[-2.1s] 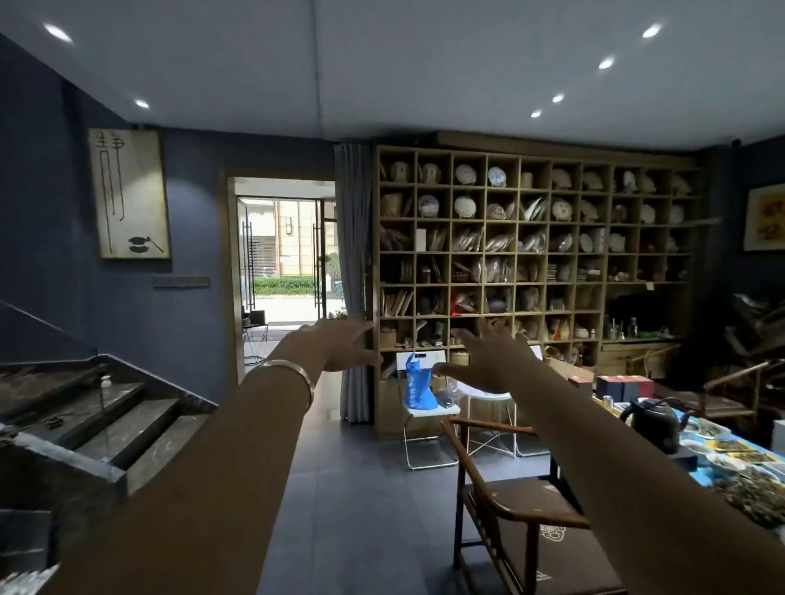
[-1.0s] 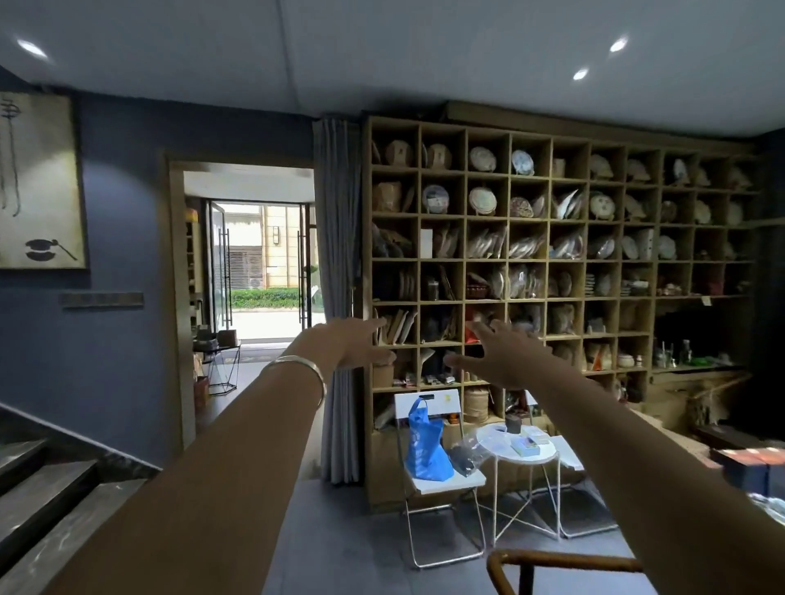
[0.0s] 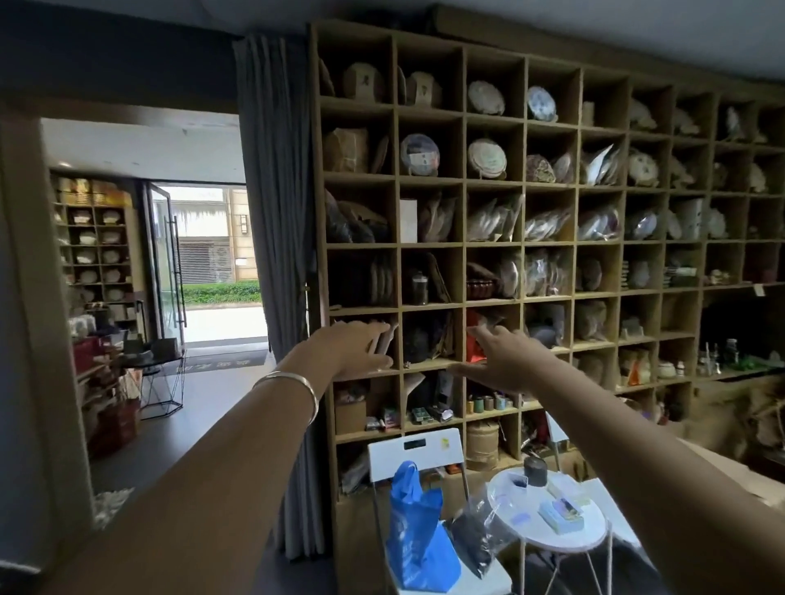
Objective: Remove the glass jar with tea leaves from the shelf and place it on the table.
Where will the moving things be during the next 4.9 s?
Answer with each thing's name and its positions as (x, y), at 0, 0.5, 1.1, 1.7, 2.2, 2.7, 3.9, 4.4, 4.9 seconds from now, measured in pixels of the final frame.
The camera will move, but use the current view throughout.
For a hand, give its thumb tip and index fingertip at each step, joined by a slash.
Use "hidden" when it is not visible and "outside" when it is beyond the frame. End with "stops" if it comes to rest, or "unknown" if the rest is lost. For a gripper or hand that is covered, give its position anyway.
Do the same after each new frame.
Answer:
glass jar with tea leaves: (420, 291) (420, 291) (420, 291) (420, 291) (420, 291) (420, 290) (424, 290) (402, 284) (332, 297)
round glass lid with knob: (420, 277) (420, 277) (420, 277) (420, 277) (420, 277) (419, 277) (424, 274) (403, 265) (341, 263)
left hand: (391, 361)/(388, 320) (385, 306)/(384, 282) (407, 310)/(404, 295) (422, 297)/(414, 285) (426, 288)/(417, 275) (423, 284)/(408, 279) (430, 282)/(422, 277) (410, 273)/(401, 269) (348, 276)/(332, 272)
right hand: (446, 370)/(468, 326) (429, 318)/(451, 292) (440, 310)/(450, 291) (431, 307)/(435, 293) (428, 299)/(436, 288) (416, 295)/(421, 291) (421, 298)/(424, 289) (404, 292)/(400, 284) (354, 305)/(335, 293)

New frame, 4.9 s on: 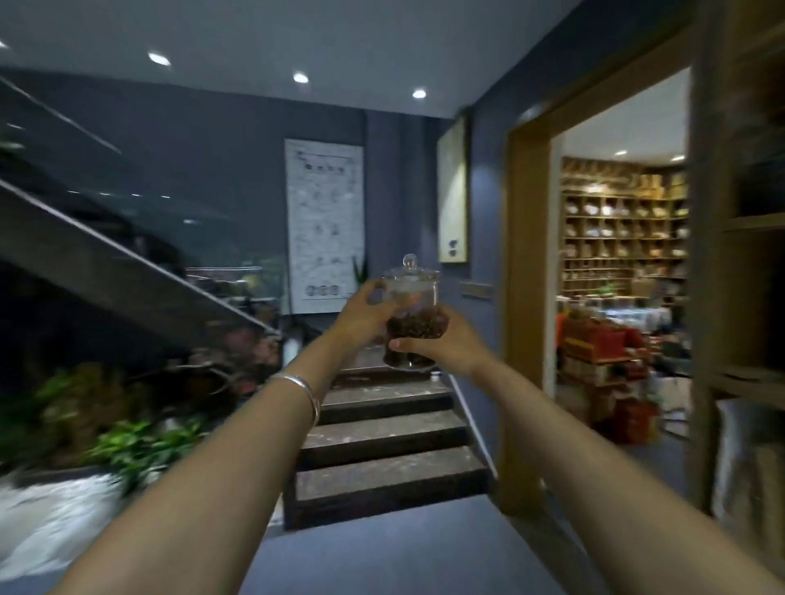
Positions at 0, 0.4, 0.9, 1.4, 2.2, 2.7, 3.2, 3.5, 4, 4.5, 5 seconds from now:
glass jar with tea leaves: (412, 325) (134, 322) outside outside outside outside hidden hidden hidden hidden hidden
round glass lid with knob: (411, 271) (132, 273) outside outside outside outside hidden hidden hidden hidden hidden
left hand: (417, 295)/(404, 285) (136, 295)/(127, 289) outside outside outside outside unknown
right hand: (391, 346)/(407, 320) (105, 345)/(124, 319) outside outside outside outside unknown

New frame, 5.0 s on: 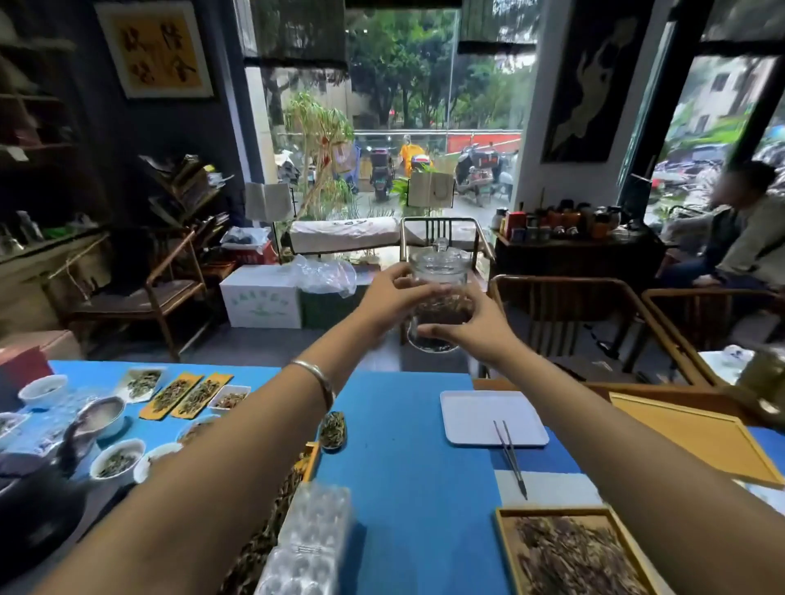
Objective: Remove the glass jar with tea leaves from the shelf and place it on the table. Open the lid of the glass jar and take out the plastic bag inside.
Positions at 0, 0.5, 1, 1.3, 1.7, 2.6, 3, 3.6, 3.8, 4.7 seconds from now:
glass jar with tea leaves: (437, 307) (447, 388) (435, 468) (436, 484) stops
round glass lid with knob: (440, 260) (448, 364) (444, 469) (448, 489) (444, 481) stops
left hand: (447, 295)/(433, 275) (457, 384)/(444, 362) (441, 485)/(432, 451) (442, 500)/(432, 464) (441, 495)/(431, 461) (434, 495)/(433, 461) stops
right hand: (423, 332)/(442, 294) (434, 410)/(448, 376) (424, 489)/(439, 454) (430, 505)/(438, 478) (431, 523)/(450, 468) (415, 465)/(436, 448) (417, 471)/(429, 452) (417, 467)/(430, 451) stops

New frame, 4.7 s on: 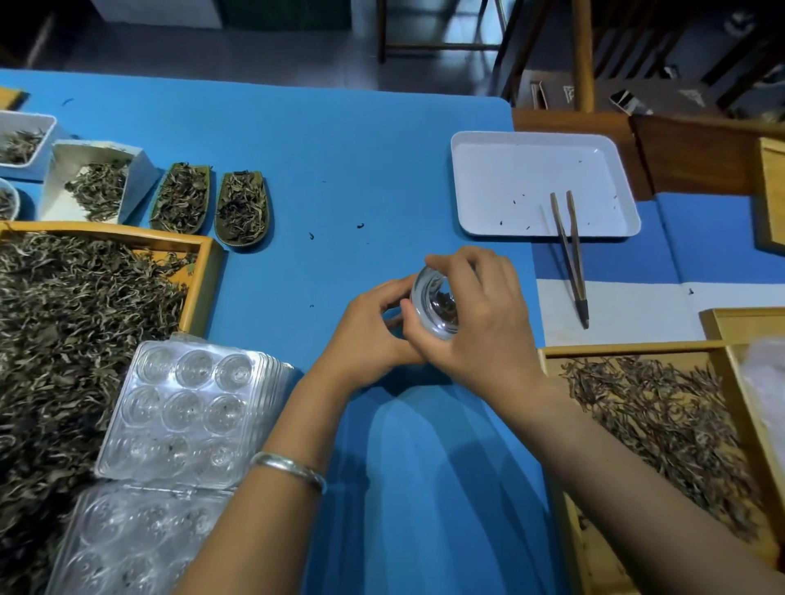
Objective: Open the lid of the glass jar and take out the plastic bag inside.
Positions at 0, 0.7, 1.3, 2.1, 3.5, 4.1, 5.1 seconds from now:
round glass lid with knob: (450, 301) (518, 252) (490, 298) (512, 316) stops
translucent plastic bag: (767, 393) (767, 393) (767, 393) (767, 393) (688, 399) (581, 336) (489, 383)
left hand: (433, 343)/(443, 292) (457, 359)/(440, 281) (460, 359)/(442, 283) (715, 375)/(753, 275) outside (682, 306)/(649, 255) (556, 458)/(556, 409)
right hand: (410, 295)/(435, 258) (544, 201)/(496, 227) (513, 256)/(510, 301) outside outside (784, 451)/outside (558, 413)/(558, 369)

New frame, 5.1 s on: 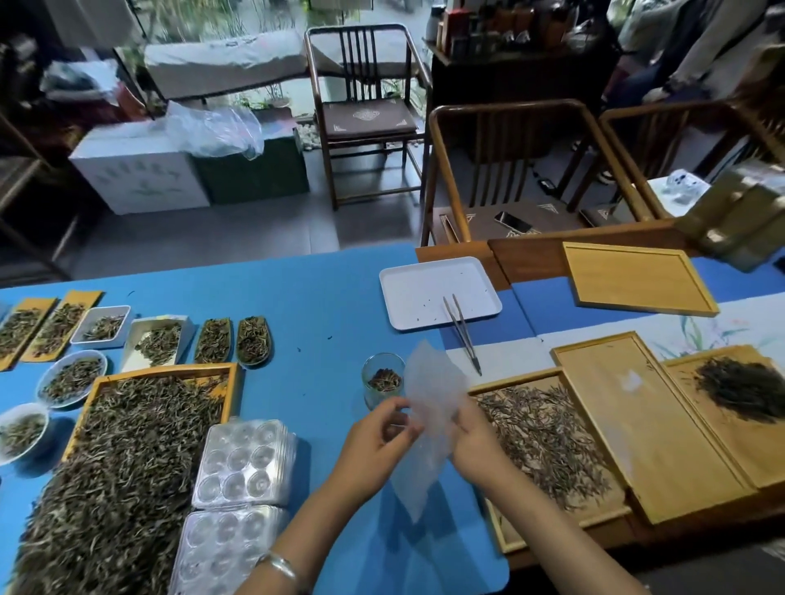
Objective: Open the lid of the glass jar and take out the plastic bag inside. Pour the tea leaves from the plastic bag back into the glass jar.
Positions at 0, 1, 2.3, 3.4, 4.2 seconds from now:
glass jar with tea leaves: (384, 380) (384, 380) (384, 380) (384, 380) (419, 379)
translucent plastic bag: (427, 423) (412, 456) (382, 435) (352, 440) (371, 453)
left hand: (421, 425)/(423, 407) (402, 414)/(400, 388) (348, 425)/(354, 417) (319, 422)/(306, 410) (322, 422)/(335, 412)
right hand: (422, 407)/(415, 386) (432, 395)/(435, 396) (369, 453)/(400, 420) (428, 397)/(424, 384) (399, 402)/(415, 349)

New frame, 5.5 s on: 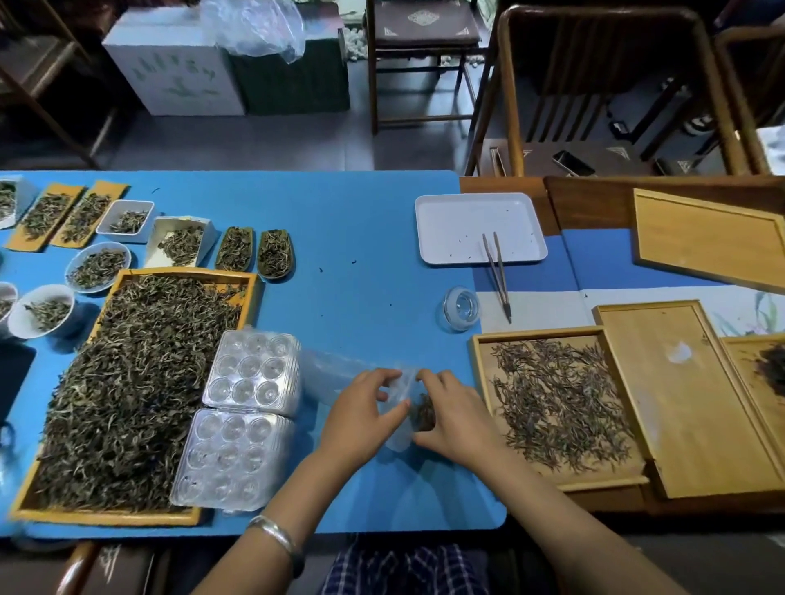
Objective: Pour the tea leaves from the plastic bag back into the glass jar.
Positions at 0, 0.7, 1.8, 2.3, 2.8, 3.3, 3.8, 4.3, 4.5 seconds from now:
glass jar with tea leaves: (423, 411) (431, 410) (440, 387) (438, 404) (432, 394) (427, 381) (422, 372) (418, 361) (419, 360)
translucent plastic bag: (353, 386) (351, 384) (366, 378) (367, 388) (366, 364) (358, 364) stops
left hand: (408, 398)/(401, 370) (390, 401)/(388, 375) (387, 369)/(392, 351) (393, 375)/(402, 362) (393, 373)/(401, 367) (383, 355)/(386, 355) (377, 357)/(381, 354) stops
right hand: (407, 435)/(416, 381) (433, 449)/(441, 372) (441, 420)/(445, 354) (443, 434)/(439, 367) (429, 424)/(446, 367) (421, 412)/(439, 353) (413, 397)/(437, 345) (407, 385)/(425, 322) (406, 384)/(427, 325)

